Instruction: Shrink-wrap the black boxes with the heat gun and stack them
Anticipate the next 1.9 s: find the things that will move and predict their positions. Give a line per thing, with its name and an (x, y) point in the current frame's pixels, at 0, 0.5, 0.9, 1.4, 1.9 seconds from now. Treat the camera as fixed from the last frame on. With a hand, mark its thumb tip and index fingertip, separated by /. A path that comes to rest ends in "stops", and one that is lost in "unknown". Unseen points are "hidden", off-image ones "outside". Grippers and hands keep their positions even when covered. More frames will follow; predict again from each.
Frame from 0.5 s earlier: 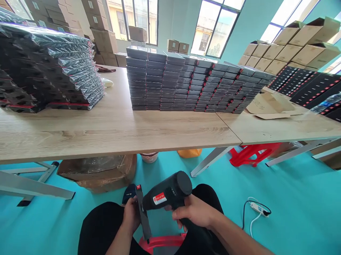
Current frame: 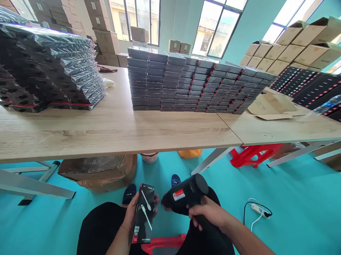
black heat gun: (186, 195) (188, 196) (185, 189) (186, 186) (179, 188)
black cable box: (144, 214) (147, 204) (148, 201) (150, 198) hidden
left hand: (142, 192)/(152, 191) (149, 198)/(147, 191) (152, 205)/(152, 195) (150, 204)/(149, 194) unknown
right hand: (189, 213)/(188, 211) (195, 223)/(191, 217) (185, 215)/(182, 209) (185, 211)/(184, 206) (182, 212)/(180, 208)

